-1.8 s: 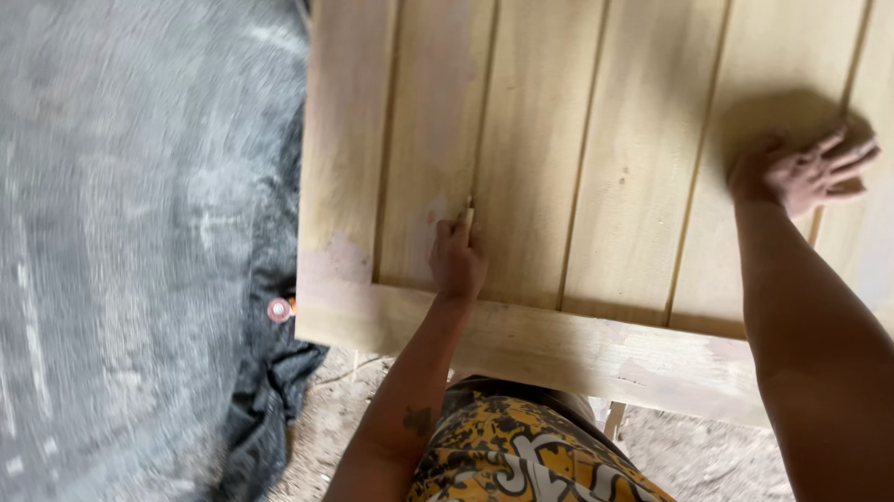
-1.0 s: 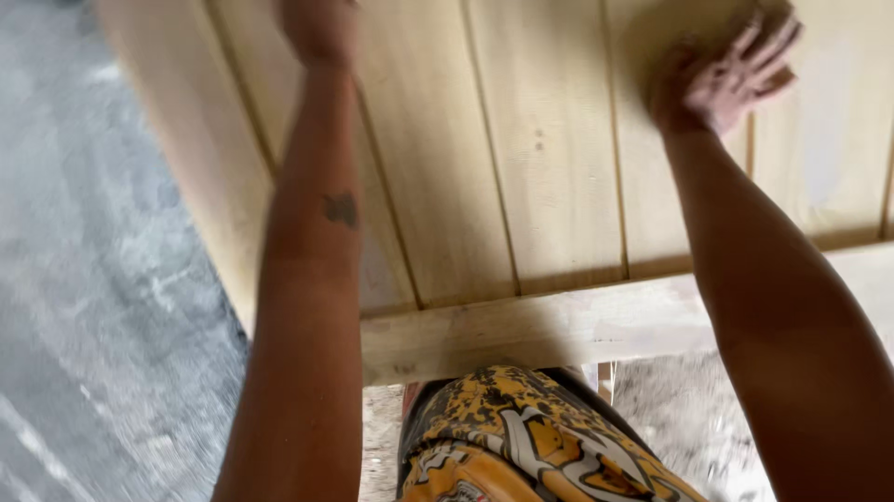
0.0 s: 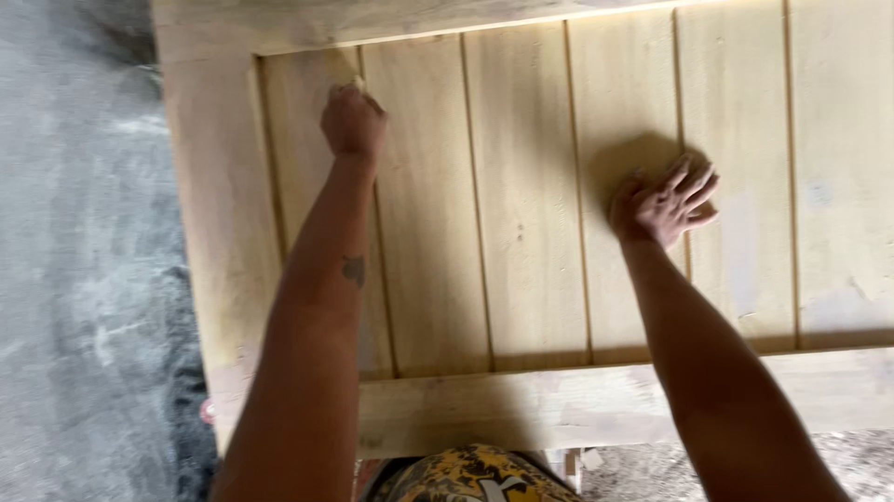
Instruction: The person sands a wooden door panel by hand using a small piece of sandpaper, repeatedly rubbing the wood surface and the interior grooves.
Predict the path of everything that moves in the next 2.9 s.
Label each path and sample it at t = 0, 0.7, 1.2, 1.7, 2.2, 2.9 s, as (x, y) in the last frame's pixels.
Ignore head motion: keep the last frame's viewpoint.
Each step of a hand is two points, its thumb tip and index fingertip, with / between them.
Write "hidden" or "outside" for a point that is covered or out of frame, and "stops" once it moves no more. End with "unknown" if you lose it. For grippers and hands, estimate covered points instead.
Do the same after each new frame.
small folded piece of sandpaper: (358, 85) (365, 169) (375, 194) (363, 119) (381, 267) (356, 74)
left hand: (362, 104)/(355, 110) (372, 181)/(361, 169) (380, 205)/(367, 196) (371, 129)/(361, 137) (386, 273)/(377, 254) (363, 96)/(351, 103)
right hand: (639, 172)/(693, 158) (642, 161)/(695, 144) (656, 165)/(704, 148) unknown

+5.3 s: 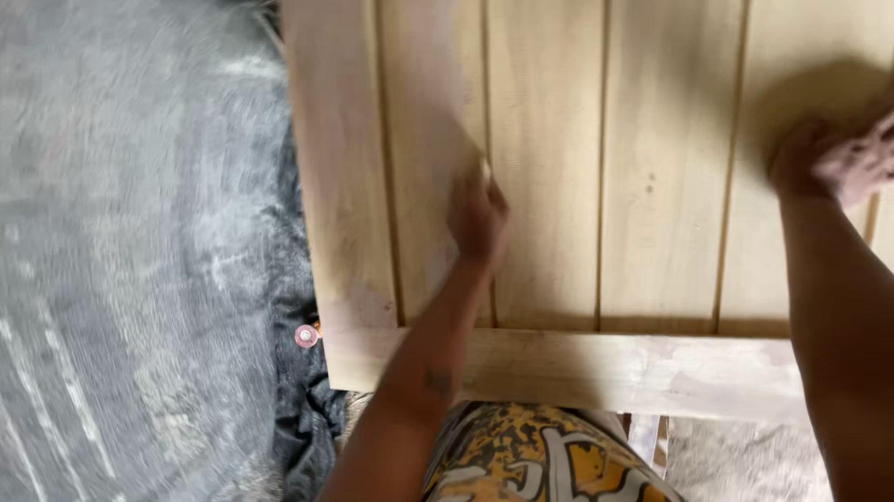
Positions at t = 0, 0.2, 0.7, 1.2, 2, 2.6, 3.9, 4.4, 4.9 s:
small folded piece of sandpaper: (485, 172) outside (485, 258) (468, 12) (463, 261) (467, 273) (478, 195) (480, 125) (491, 63)
left hand: (486, 172)/(476, 155) (463, 3)/(451, 13) (487, 273)/(476, 245) (468, 45)/(456, 26) (445, 264)/(429, 234) (335, 221)/(302, 187) (312, 217)/(289, 189) (316, 221)/(291, 189) (323, 220)/(299, 193)

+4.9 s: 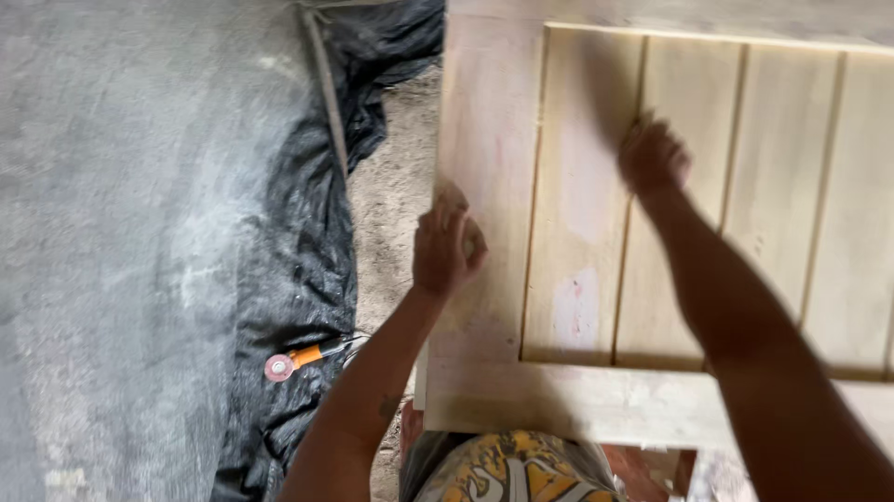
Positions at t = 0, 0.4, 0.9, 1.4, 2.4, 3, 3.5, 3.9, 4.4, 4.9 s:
small folded piece of sandpaper: (644, 121) (630, 182) (624, 80) (624, 271) (617, 303) (643, 89) (625, 209) (642, 115) (633, 168) (619, 262)
right hand: (634, 136)/(659, 124) (626, 183)/(643, 194) (613, 97)/(638, 105) (619, 261)/(640, 267) (608, 300)/(623, 307) (628, 106)/(659, 95) (618, 207)/(633, 219) (621, 138)/(639, 147) (623, 172)/(640, 178) (614, 258)/(631, 260)

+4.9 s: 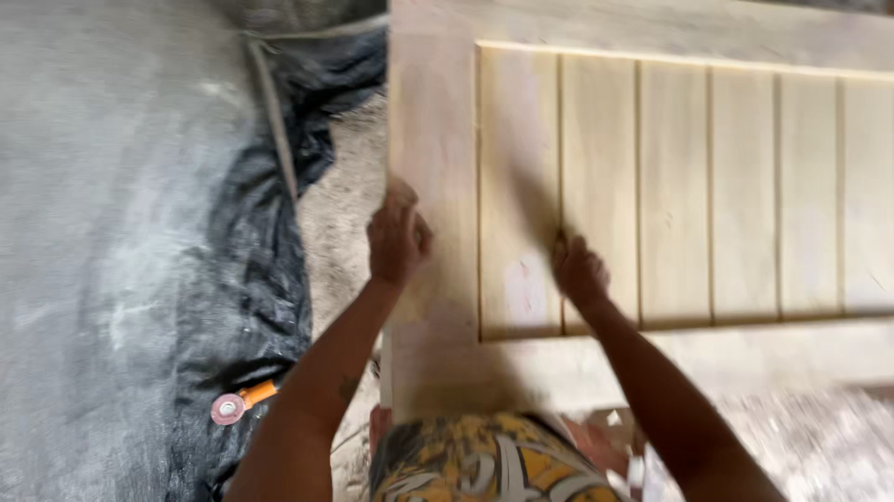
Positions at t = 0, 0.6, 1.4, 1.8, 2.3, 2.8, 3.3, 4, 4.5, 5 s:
small folded piece of sandpaper: (564, 237) (564, 54) (569, 62) (566, 256) (559, 49) (562, 270) (563, 83) (557, 78) (562, 273) (560, 43)
left hand: (423, 227)/(415, 199) (417, 230)/(407, 202) (414, 220)/(405, 196) (423, 220)/(413, 194) (419, 221)/(408, 192) (419, 216)/(412, 189) (412, 210)/(412, 193) stops
right hand: (560, 237)/(575, 238) (552, 61)/(565, 68) (546, 73)/(563, 79) (563, 253)/(578, 262) (551, 72)/(572, 76) (557, 264)/(572, 270) (555, 99)/(571, 104) (556, 92)/(574, 96) (559, 271)/(570, 279) (551, 86)/(570, 88)

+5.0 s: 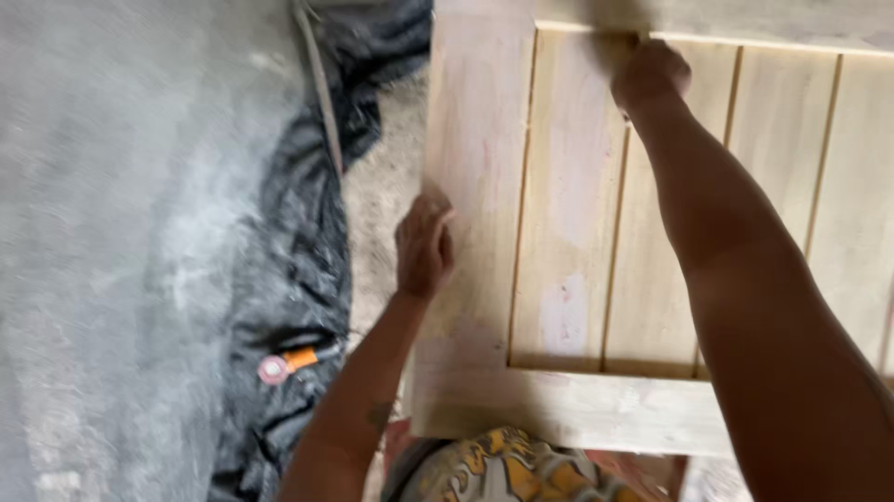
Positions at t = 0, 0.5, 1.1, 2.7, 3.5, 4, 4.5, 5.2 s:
small folded piece of sandpaper: (641, 39) (618, 275) (623, 194) hidden (640, 68) (617, 224) (631, 202) (561, 303)
right hand: (624, 90)/(647, 92) (613, 273)/(623, 288) (619, 203)/(635, 204) (627, 124)/(636, 134) (626, 90)/(662, 72) (608, 231)/(626, 231) (624, 212)/(653, 206) (556, 316)/(562, 324)

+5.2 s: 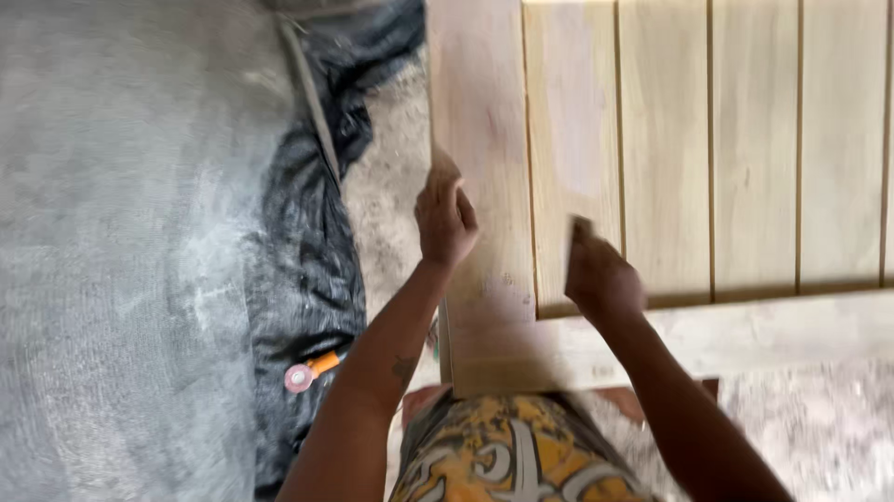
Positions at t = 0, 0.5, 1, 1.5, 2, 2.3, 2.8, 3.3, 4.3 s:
small folded piece of sandpaper: (580, 231) (555, 246) (532, 259) outside (523, 243) (513, 18) (521, 219) (519, 64) (535, 288)
left hand: (460, 195)/(459, 176) (456, 182)/(450, 159) (398, 229)/(396, 199) (350, 127)/(355, 120) outside outside outside outside (534, 280)/(535, 277)

